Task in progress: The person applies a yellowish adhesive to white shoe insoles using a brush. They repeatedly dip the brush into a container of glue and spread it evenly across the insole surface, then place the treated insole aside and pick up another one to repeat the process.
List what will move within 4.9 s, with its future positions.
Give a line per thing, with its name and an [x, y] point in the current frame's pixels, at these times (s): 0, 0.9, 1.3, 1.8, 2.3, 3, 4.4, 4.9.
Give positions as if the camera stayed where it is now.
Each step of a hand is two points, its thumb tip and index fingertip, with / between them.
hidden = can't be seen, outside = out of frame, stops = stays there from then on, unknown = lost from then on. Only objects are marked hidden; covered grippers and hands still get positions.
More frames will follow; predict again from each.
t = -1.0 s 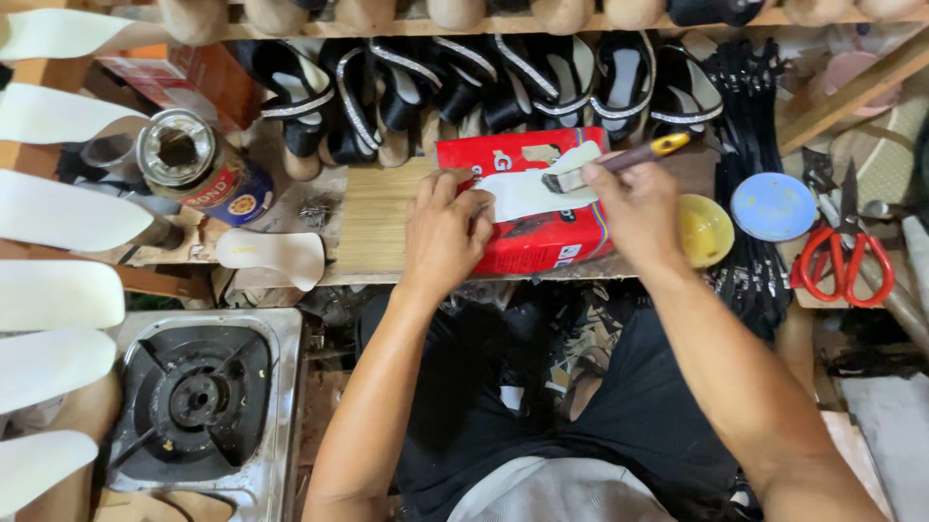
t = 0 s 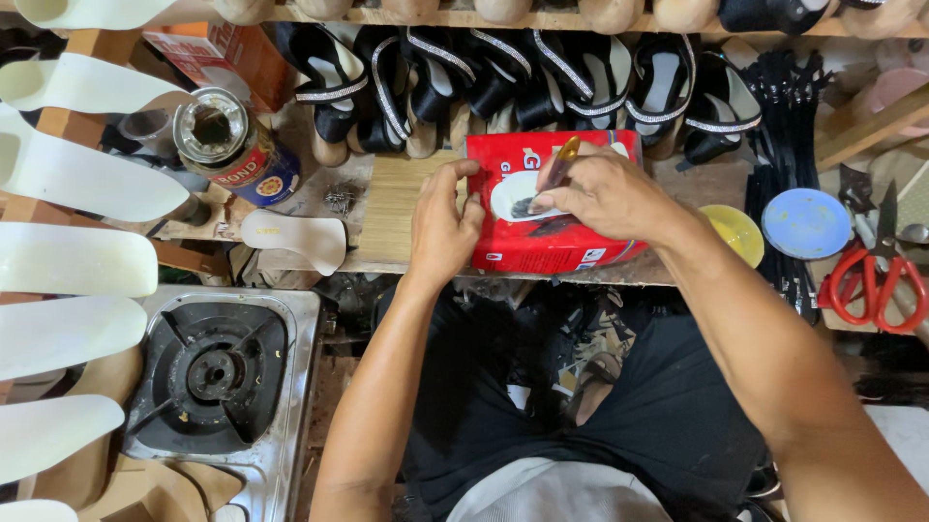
glue brush with yellow-tipped brown handle: [550, 177] [597, 150] [555, 174] [623, 168] [714, 133] [608, 157] [667, 160] [700, 150]
white shoe insole: [543, 193] [543, 193] [543, 193] [564, 187] [572, 188] [564, 187] [581, 186] [583, 177]
left hand: [472, 198]/[471, 166] [476, 200]/[473, 168] [474, 203]/[472, 168] [497, 205]/[500, 180] [491, 205]/[499, 178] [500, 214]/[511, 180] [537, 193]/[525, 172] [547, 168]/[540, 144]
right hand: [544, 199]/[546, 191] [571, 159]/[583, 165] [539, 195]/[545, 190] [609, 186]/[631, 179] [669, 151]/[681, 156] [596, 172]/[610, 167] [640, 175]/[643, 172] [660, 161]/[664, 155]

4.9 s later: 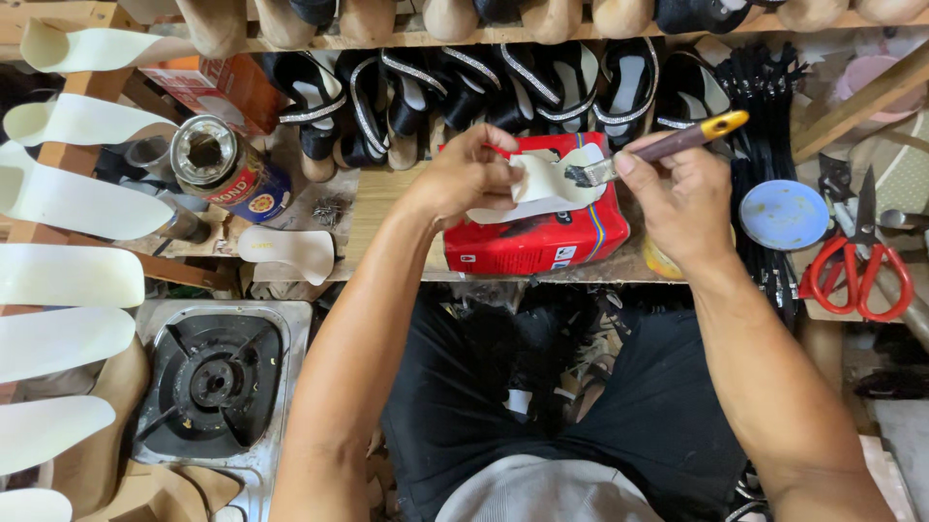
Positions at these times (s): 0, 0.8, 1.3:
glue brush with yellow-tipped brown handle: [658, 148] [664, 136] [661, 171]
white shoe insole: [550, 180] [549, 183] [470, 115]
left hand: [518, 174]/[511, 151] [502, 177]/[502, 159] [441, 113]/[431, 64]
right hand: [620, 161]/[625, 155] [634, 140]/[639, 138] [635, 176]/[639, 167]

